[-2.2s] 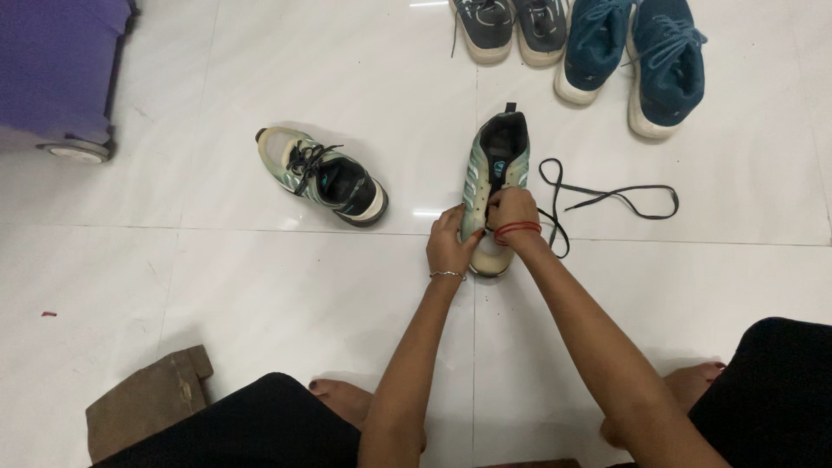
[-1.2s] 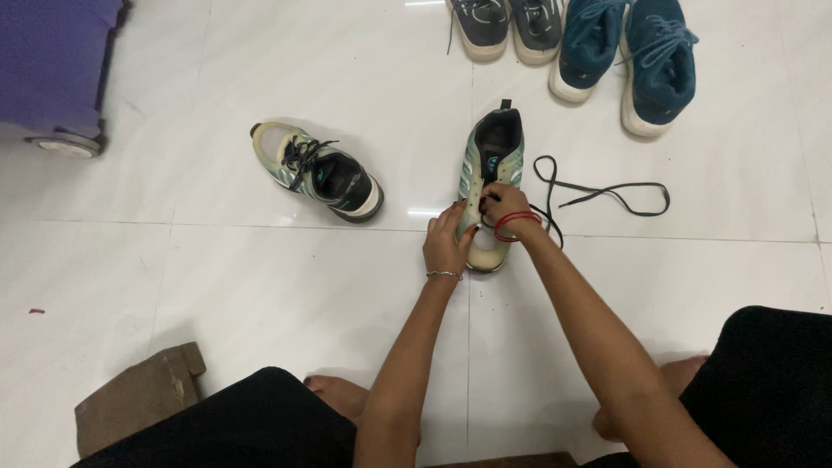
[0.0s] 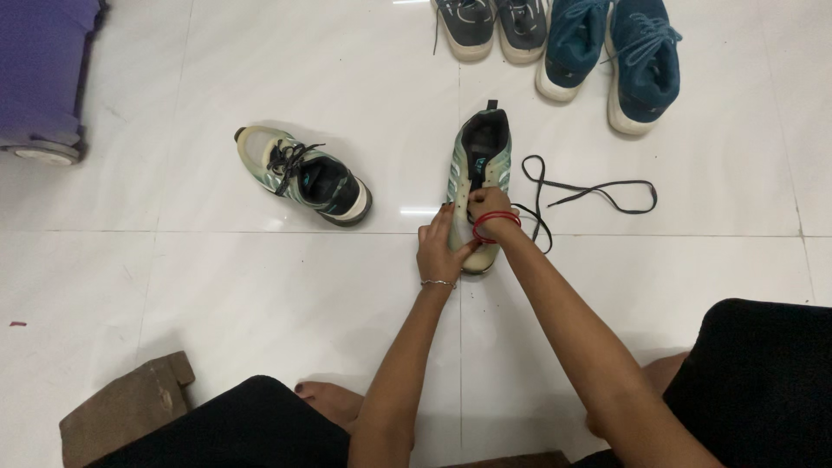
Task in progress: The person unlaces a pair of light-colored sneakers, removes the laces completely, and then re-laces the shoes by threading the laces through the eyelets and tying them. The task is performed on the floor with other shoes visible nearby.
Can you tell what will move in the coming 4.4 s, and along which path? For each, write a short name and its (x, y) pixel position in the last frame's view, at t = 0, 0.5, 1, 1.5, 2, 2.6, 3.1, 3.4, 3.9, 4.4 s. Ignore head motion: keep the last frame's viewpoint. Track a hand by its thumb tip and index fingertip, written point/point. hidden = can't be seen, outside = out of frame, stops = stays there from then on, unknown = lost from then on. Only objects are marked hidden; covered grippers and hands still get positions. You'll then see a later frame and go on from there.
light green sneaker with open eyelets: (478, 186) (479, 185) (479, 186) (479, 186) (479, 185) (480, 185) (476, 185) (478, 184) (477, 185) (450, 174)
left hand: (480, 245)/(453, 203) (478, 245)/(451, 204) (479, 246)/(451, 205) (480, 244)/(452, 203) (472, 244)/(452, 202) (470, 241)/(435, 205) (478, 235)/(439, 226) (480, 235)/(439, 219) (469, 240)/(460, 257) (423, 207)/(395, 210)
right hand: (471, 203)/(468, 199) (468, 204)/(468, 206) (470, 206)/(469, 205) (471, 206)/(467, 205) (461, 214)/(469, 197) (463, 210)/(462, 208) (465, 158)/(466, 159) (450, 186)/(454, 183) (442, 217)/(444, 216) (458, 184)/(460, 184)

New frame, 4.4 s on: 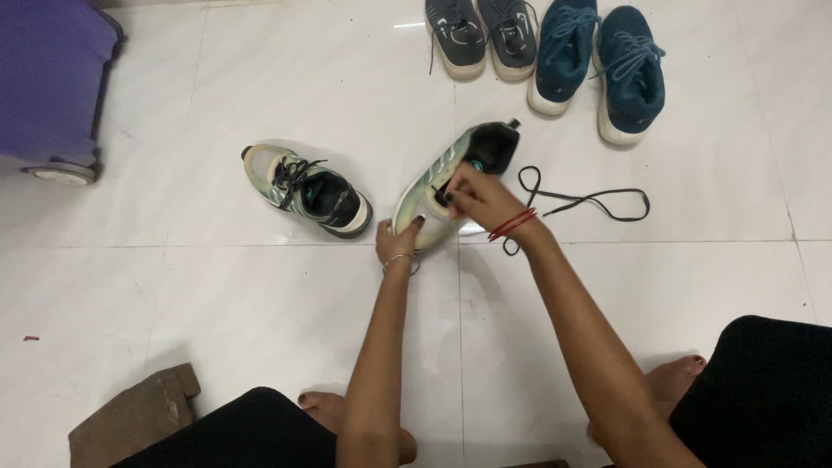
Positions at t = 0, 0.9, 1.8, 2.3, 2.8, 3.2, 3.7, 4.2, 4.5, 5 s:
light green sneaker with open eyelets: (449, 186) (416, 176) (421, 173) (373, 156) (358, 115) (370, 131) (371, 153) (379, 153) (383, 152) (372, 143)
black shoelace: (567, 200) (505, 132) (486, 169) (443, 122) (417, 166) (421, 222) (422, 221) (440, 131) (448, 141) (490, 162)
left hand: (423, 218)/(396, 221) (365, 176)/(340, 159) (369, 167)/(346, 146) (330, 146)/(295, 116) (425, 228)/(432, 187) (405, 177)/(398, 149) (410, 174)/(368, 128) (416, 187)/(388, 162) (431, 177)/(397, 143) (417, 164)/(388, 135)
right hand: (454, 194)/(456, 195) (728, 77)/(726, 62) (479, 132)/(476, 135) (542, 112)/(538, 106) (498, 245)/(501, 244) (498, 306)/(497, 305) (535, 313)/(531, 310) (512, 194)/(515, 171) (539, 192)/(541, 195) (644, 215)/(651, 221)

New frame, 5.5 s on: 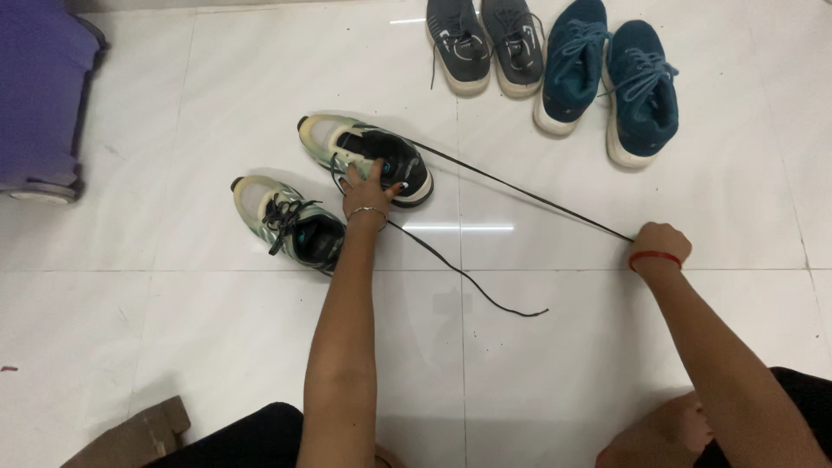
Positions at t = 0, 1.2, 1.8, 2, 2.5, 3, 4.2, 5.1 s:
light green sneaker with open eyelets: (365, 159) (414, 209) (497, 229) (494, 226) (478, 216) (480, 218) (480, 219) (490, 226)
black shoelace: (487, 175) (529, 224) (542, 231) (533, 221) (504, 271) (485, 281) (492, 275) (530, 270)
left hand: (402, 184)/(380, 156) (482, 206)/(453, 217) (503, 236)/(484, 197) (497, 240)/(458, 231) (466, 230)/(442, 214) (452, 230)/(451, 217) (459, 238)/(451, 218) (470, 245)/(469, 237)
right hand: (644, 246)/(647, 254) (577, 239)/(586, 243) (541, 212)/(531, 207) (532, 228)/(531, 214) (517, 256)/(518, 254) (469, 224)/(466, 215) (470, 224)/(466, 215) (491, 239)/(491, 211)

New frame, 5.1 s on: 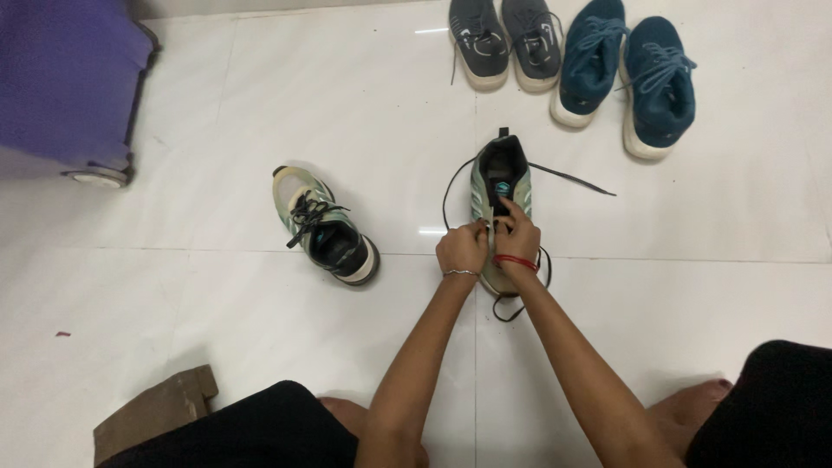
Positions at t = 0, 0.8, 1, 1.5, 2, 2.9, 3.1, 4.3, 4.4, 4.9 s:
black shoelace: (539, 254) (528, 239) (530, 239) (529, 238) (528, 238) (476, 229) (463, 235) (440, 217) (451, 226) (448, 216)
left hand: (481, 228)/(480, 222) (486, 226)/(483, 227) (491, 225)/(483, 227) (485, 221)/(484, 222) (487, 226)/(485, 220) (458, 208)/(452, 203) (439, 196)/(432, 196) (377, 150)/(372, 143) (452, 194)/(437, 183) (432, 217)/(430, 225)
right hand: (501, 224)/(502, 197) (474, 280)/(480, 279) (474, 276)/(480, 276) (470, 272)/(480, 273) (468, 272)/(480, 277) (475, 271)/(485, 276) (475, 270)/(488, 279) (471, 273)/(487, 276) (474, 272)/(485, 275) (502, 265)/(509, 269)

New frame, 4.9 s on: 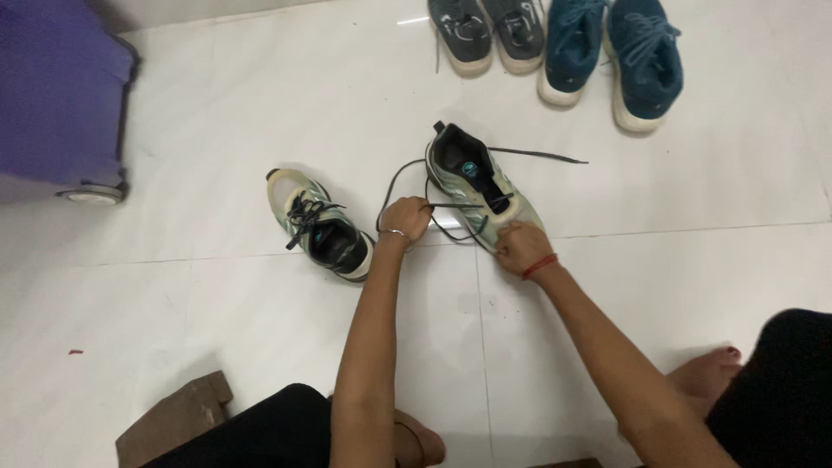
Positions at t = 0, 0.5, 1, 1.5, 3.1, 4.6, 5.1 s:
light green sneaker with open eyelets: (481, 192) (478, 204) (472, 208) (463, 194) (448, 205) (455, 206) (469, 224)
black shoelace: (442, 208) (475, 231) (491, 222) (482, 211) hidden (500, 240) (506, 255)
left hand: (427, 210)/(426, 219) (455, 223)/(445, 176) (478, 215)/(455, 189) (460, 200)/(434, 192) (458, 221)/(449, 211) (443, 194)/(443, 185) (464, 198)/(464, 197)
right hand: (500, 252)/(507, 256) (486, 243)/(494, 239) (499, 222)/(499, 226) (504, 199)/(500, 201) unknown

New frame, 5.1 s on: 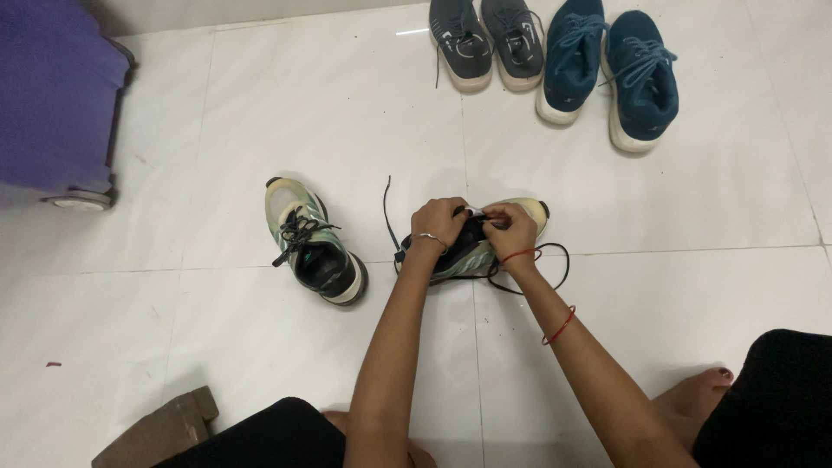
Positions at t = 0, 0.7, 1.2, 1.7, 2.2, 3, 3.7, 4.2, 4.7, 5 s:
light green sneaker with open eyelets: (471, 239) (470, 242) (471, 240) (472, 241) (472, 241) (471, 241) (466, 248) (470, 257) stops
black shoelace: (507, 270) (507, 278) (501, 278) (500, 279) (498, 279) (495, 277) (498, 279) (488, 272) (482, 278) (473, 281)
left hand: (466, 212)/(465, 211) (468, 213)/(466, 212) (467, 213)/(466, 214) (467, 212)/(467, 213) (465, 211)/(464, 211) (466, 213)/(466, 212) (461, 231)/(464, 233) (463, 228)/(453, 240) (465, 229)/(452, 234) (462, 227)/(447, 234)
right hand: (487, 223)/(485, 211) (487, 227)/(489, 221) (486, 217)/(488, 215) (489, 216)/(489, 215) (482, 219)/(482, 218) (483, 216)/(492, 218) (484, 219)/(481, 214) (497, 218)/(496, 220) (505, 223)/(510, 217) (488, 243)/(503, 248)

